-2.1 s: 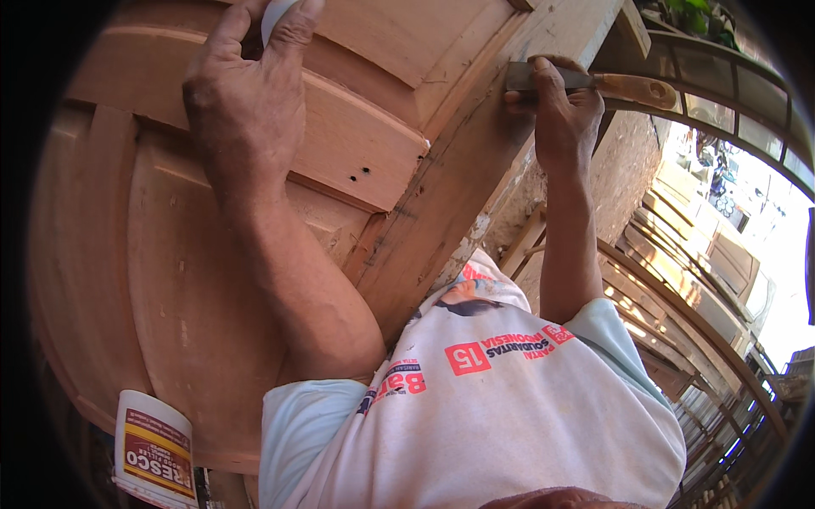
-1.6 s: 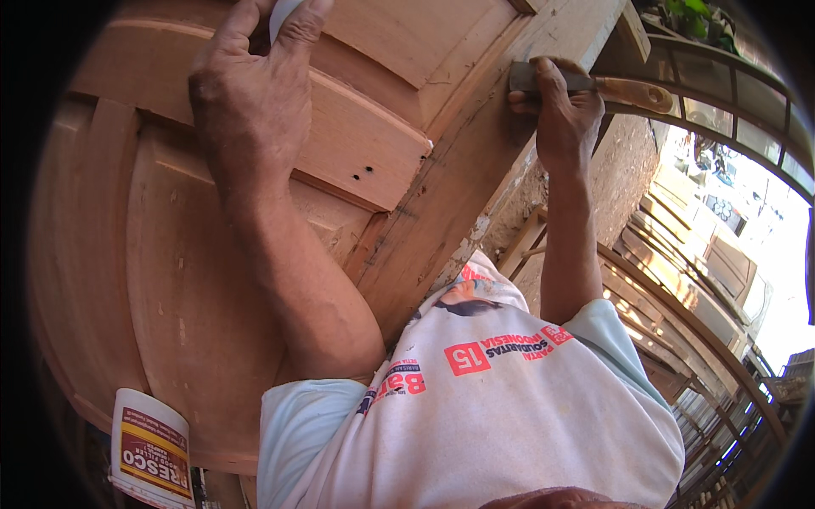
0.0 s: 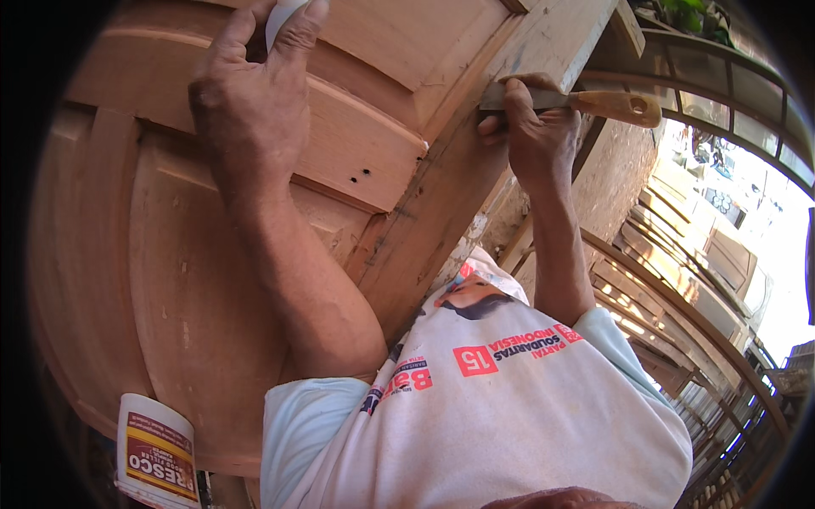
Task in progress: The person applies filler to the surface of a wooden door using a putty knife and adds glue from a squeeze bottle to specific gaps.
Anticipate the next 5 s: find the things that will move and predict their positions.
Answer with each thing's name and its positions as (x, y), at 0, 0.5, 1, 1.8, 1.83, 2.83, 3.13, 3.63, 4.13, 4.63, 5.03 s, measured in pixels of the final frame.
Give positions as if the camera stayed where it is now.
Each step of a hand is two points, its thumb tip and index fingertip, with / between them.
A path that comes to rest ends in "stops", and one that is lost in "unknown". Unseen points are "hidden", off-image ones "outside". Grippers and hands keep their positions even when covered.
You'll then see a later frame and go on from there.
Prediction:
putty knife with wooden handle: (569, 101) (584, 148) (524, 188) (517, 166) (497, 190) (596, 95) (519, 191) (538, 171) (535, 158) (583, 127) (558, 165)
left hand: outside/(302, 7) outside/(306, 4) (312, 15)/(288, 23) (325, 6)/(293, 20) (326, 6)/(293, 21) outside/(293, 9) outside/(297, 5) outside/(285, 6) outside/(272, 2) outside/(284, 10) outside/(289, 14)
right hand: (512, 82)/(499, 89) (524, 104)/(515, 97) (469, 187)/(451, 163) (498, 144)/(496, 100) (485, 173)/(474, 130) (539, 84)/(533, 60) (502, 168)/(479, 134) (512, 138)/(498, 108) (515, 126)/(494, 99) (532, 110)/(527, 90) (505, 151)/(492, 132)

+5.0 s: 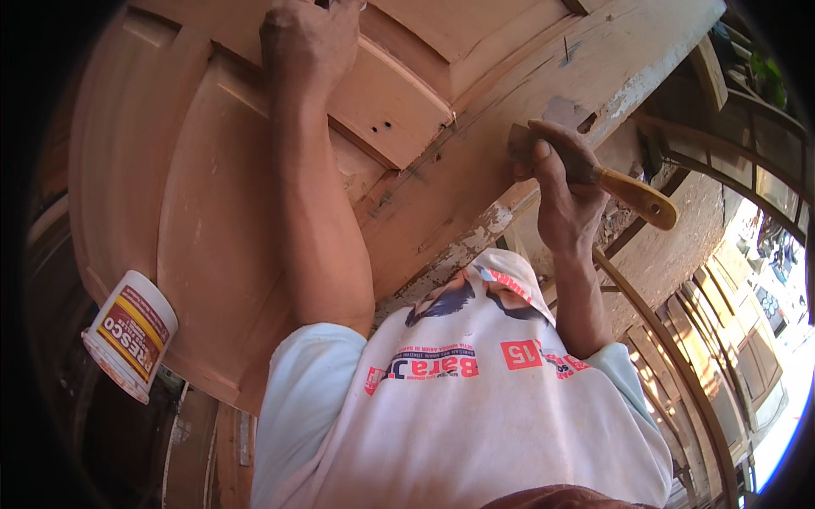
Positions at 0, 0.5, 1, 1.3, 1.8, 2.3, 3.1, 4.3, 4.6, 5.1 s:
putty knife with wooden handle: (595, 173) (580, 160) (580, 159) (588, 147) (587, 140) (591, 133) (565, 156) (605, 122) (604, 123) (592, 138)
right hand: (539, 143)/(533, 125) (523, 127)/(516, 123) (530, 124)/(521, 123) (543, 114)/(532, 113) (537, 105)/(530, 107) (539, 105)/(530, 108) (511, 125)/(500, 126) (556, 94)/(541, 96) (551, 96)/(538, 97) (536, 109)/(526, 112)

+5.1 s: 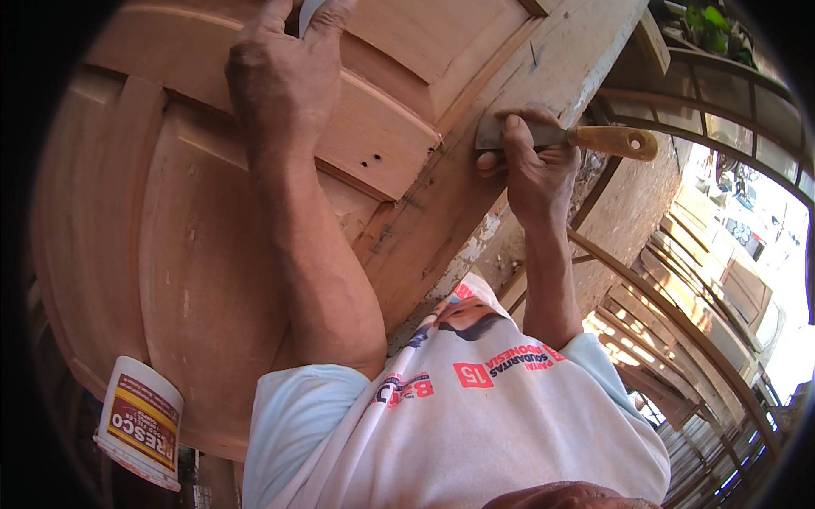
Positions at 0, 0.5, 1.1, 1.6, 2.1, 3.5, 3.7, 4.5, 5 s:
putty knife with wooden handle: (567, 136) (560, 154) (555, 148) (518, 158) (519, 197) (566, 128) (564, 133) stops
left hand: outside outside/(302, 8) outside/(319, 0) outside outside outside outside/(324, 1) outside outside/(322, 4)
right hand: (510, 117)/(499, 120) (508, 126)/(499, 122) (490, 127)/(486, 124) (481, 136)/(481, 122) (462, 181)/(454, 160) (517, 113)/(503, 117) (514, 116)/(499, 119) (521, 115)/(503, 116) (520, 116)/(502, 113)

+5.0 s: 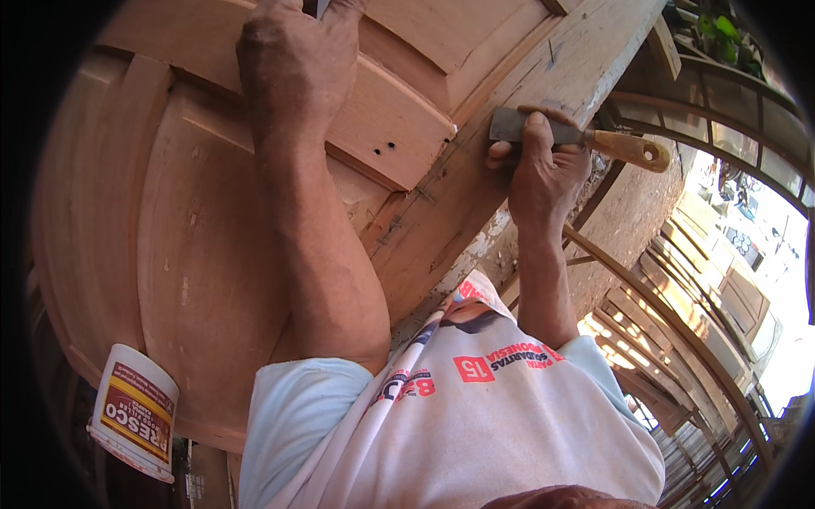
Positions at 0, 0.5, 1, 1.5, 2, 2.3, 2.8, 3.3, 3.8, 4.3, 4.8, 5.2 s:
putty knife with wooden handle: (581, 137) (578, 132) (568, 154) (571, 172) (569, 156) (570, 154) (572, 148) (570, 138) (567, 142) (558, 155) (551, 173) (547, 177)
right hand: (536, 112)/(518, 108) (532, 112)/(514, 111) (515, 128)/(502, 128) (531, 141)/(516, 136) (525, 130)/(510, 130) (529, 128)/(510, 127) (530, 124)/(511, 126) (521, 121)/(503, 124) (513, 127)/(497, 129) (502, 143)/(488, 145) (496, 150)/(485, 151) (496, 151)/(484, 151)

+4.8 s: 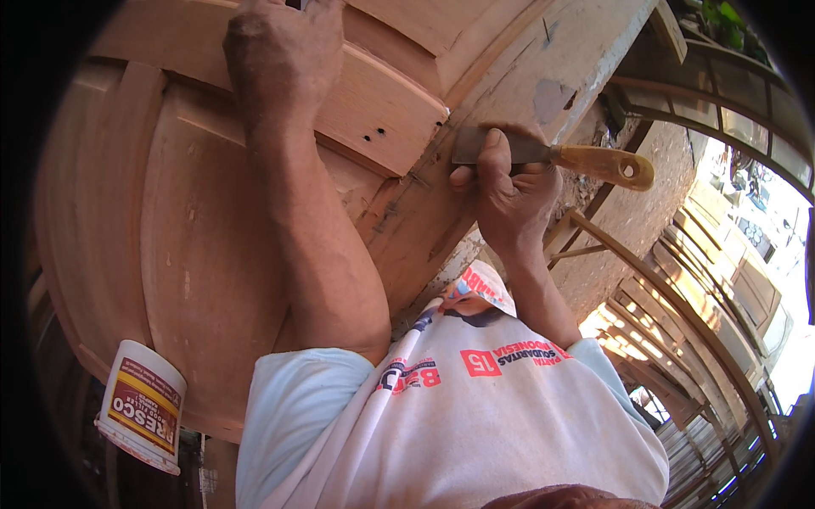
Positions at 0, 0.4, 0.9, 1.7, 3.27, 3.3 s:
putty knife with wooden handle: (551, 154) (547, 158) (569, 135) (572, 115) (569, 48) (561, 43)
right hand: (492, 132)/(482, 134) (492, 133)/(480, 134) (516, 109)/(504, 110) (517, 100)/(499, 107) (506, 80)/(488, 65) (501, 76)/(483, 63)

